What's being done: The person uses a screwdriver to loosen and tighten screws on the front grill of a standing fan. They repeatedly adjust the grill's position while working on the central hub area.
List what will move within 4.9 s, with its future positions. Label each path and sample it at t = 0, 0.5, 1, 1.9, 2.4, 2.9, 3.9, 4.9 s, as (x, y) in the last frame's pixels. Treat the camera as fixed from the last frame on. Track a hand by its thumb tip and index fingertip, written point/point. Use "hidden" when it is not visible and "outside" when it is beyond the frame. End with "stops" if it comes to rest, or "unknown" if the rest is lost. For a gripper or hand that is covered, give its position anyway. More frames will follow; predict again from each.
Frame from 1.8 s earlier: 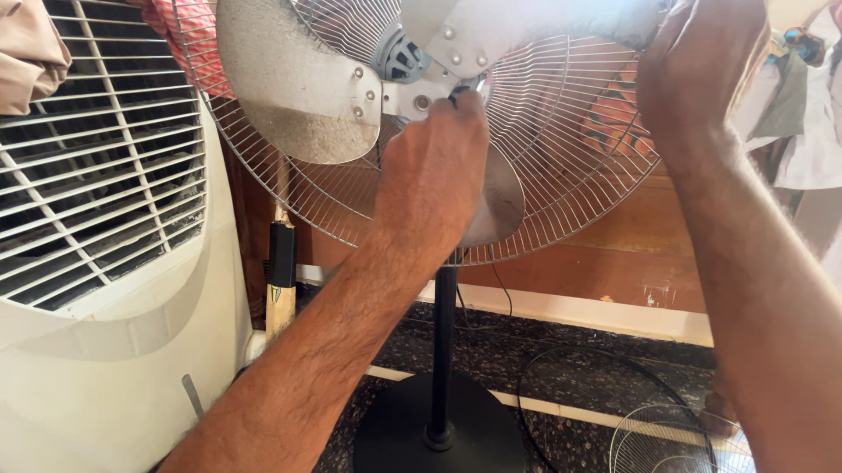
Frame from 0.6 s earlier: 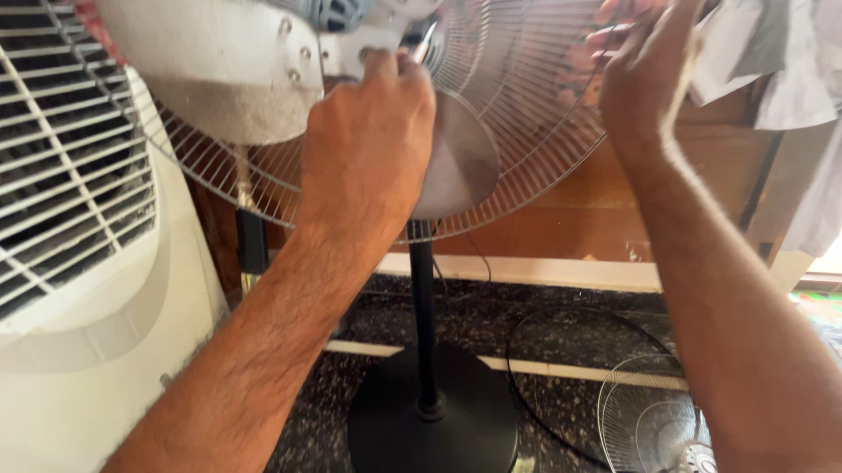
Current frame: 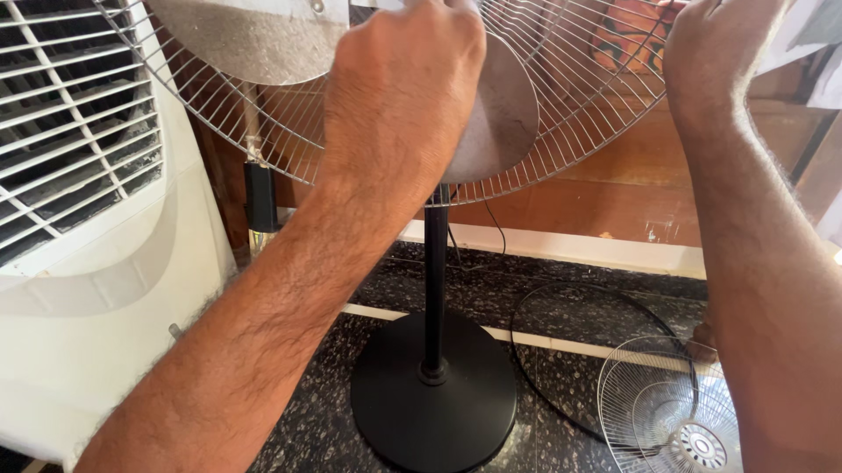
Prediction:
blue and orange screwdriver: hidden hidden hidden outside outside outside (427, 0) outside
standing fan with metal blades and wire grill: (408, 39) outside outside outside outside (401, 0) stops
left hand: (432, 30)/(419, 21) outside/(429, 8) (423, 16)/(423, 12) (453, 32)/(454, 14) (432, 30)/(430, 23) (434, 45)/(428, 55) (420, 29)/(387, 13) (406, 29)/outside

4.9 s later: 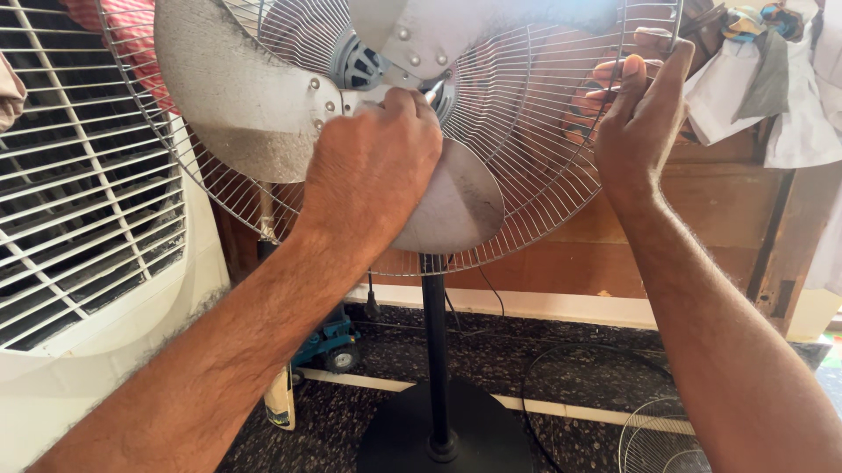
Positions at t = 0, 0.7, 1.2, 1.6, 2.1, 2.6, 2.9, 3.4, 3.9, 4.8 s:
blue and orange screwdriver: (430, 95) (433, 91) (441, 88) (443, 84) (444, 95) (445, 92) (442, 95) (442, 97) (445, 91) (355, 180)
left hand: (395, 134)/(398, 99) (403, 131)/(395, 108) (407, 129)/(406, 110) (408, 126)/(409, 110) (435, 143)/(416, 113) (430, 134)/(426, 94) (423, 130)/(403, 130) (407, 127)/(397, 108) (403, 129)/(392, 119) (343, 202)/(335, 229)
right hand: (634, 61)/(639, 58) (631, 62)/(641, 61) (633, 60)/(641, 59) (636, 63)/(650, 50) (635, 62)/(648, 50) (634, 59)/(645, 47) (641, 59)/(650, 39) (645, 60)/(649, 37) (647, 63)/(653, 38) (607, 71)/(704, 6)

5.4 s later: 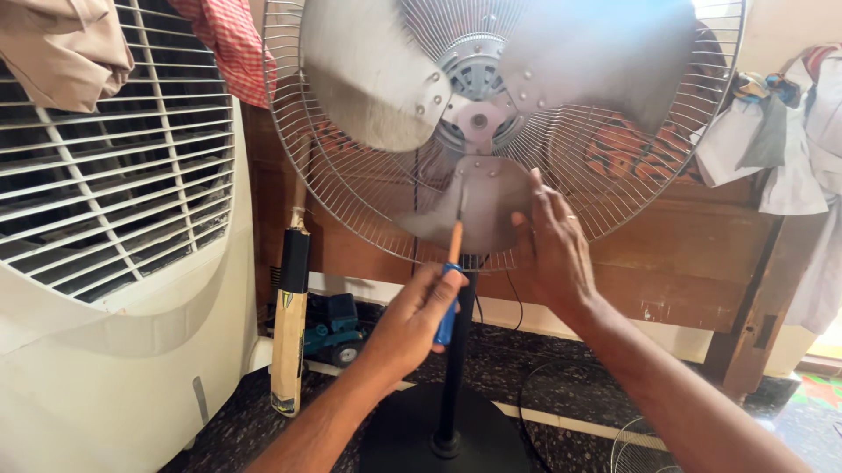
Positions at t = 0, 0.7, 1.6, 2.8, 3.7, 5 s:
blue and orange screwdriver: (453, 263) (464, 264) (487, 216) (492, 203) (495, 187) (491, 192)
left hand: (451, 274)/(466, 289) (465, 275)/(481, 294) (487, 212)/(504, 232) (483, 190)/(511, 199) (496, 192)/(514, 194) (482, 191)/(511, 193)
right hand: (519, 216)/(536, 167) (518, 237)/(509, 217) (498, 273)/(493, 240) (483, 240)/(506, 209) (498, 250)/(509, 186) (514, 255)/(500, 205)

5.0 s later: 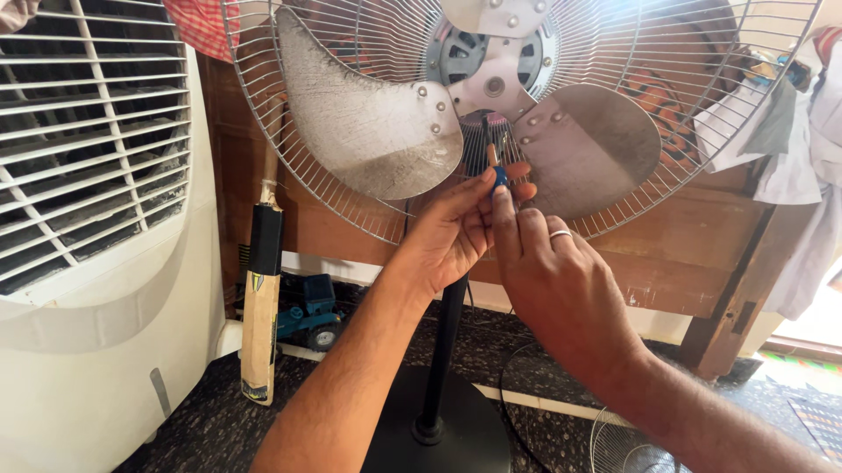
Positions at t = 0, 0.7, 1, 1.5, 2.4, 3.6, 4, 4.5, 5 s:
blue and orange screwdriver: (497, 171) (494, 164) (502, 176) (508, 172) (515, 177) (523, 191) (512, 183) (504, 174) (501, 153)
left hand: (485, 169)/(519, 172) (498, 167)/(510, 188) (485, 164)/(511, 171) (491, 169)/(514, 171) (500, 163)/(522, 170) (372, 209)/(313, 177) (359, 207)/(341, 183) stops
right hand: (522, 248)/(510, 187) (504, 229)/(524, 184) (487, 217)/(532, 180) (535, 238)/(536, 178) (534, 231)/(532, 187) (534, 228)/(521, 170) (523, 230)/(512, 164) (515, 220)/(510, 163) (511, 207)/(509, 159)

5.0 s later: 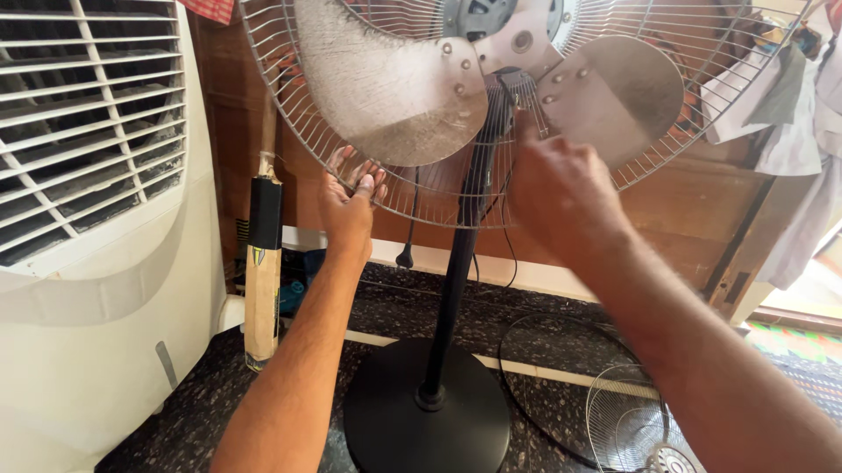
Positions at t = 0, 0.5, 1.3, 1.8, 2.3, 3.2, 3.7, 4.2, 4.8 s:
blue and orange screwdriver: (520, 113) (523, 124) (519, 112) (522, 124) (504, 236) (484, 220) (479, 181) (524, 156) (521, 156)
left hand: (371, 178)/(351, 149) (369, 179)/(347, 150) (375, 177)/(353, 146) (373, 180)/(347, 150) (428, 245)/(381, 228) (467, 251)/(464, 250) (471, 183)/(494, 189) (515, 165)/(527, 166) (524, 132)/(537, 148)
right hand: (530, 170)/(528, 120) (541, 149)/(529, 120) (536, 152)/(528, 109) (527, 157)/(524, 126) (503, 265)/(506, 226) (494, 277)/(505, 227) (561, 179)/(556, 147) (520, 217)/(540, 155) (513, 206)/(543, 150)

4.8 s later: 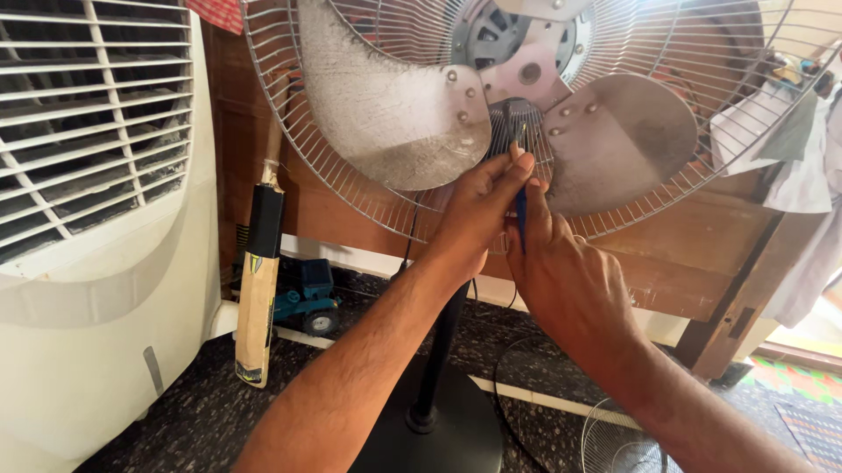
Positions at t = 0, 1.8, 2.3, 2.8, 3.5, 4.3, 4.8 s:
blue and orange screwdriver: (520, 184) (526, 155) (525, 153) (531, 144) (515, 213) (506, 245) (550, 154)
standing fan with metal blades and wire grill: (530, 75) hidden hidden (541, 76) (541, 76) (486, 197) (492, 174)
right hand: (510, 235)/(542, 180) (532, 201)/(526, 137) (531, 193)/(528, 132) (543, 200)/(541, 144) (522, 266)/(525, 216) (513, 292)/(517, 251) (541, 198)/(550, 152)

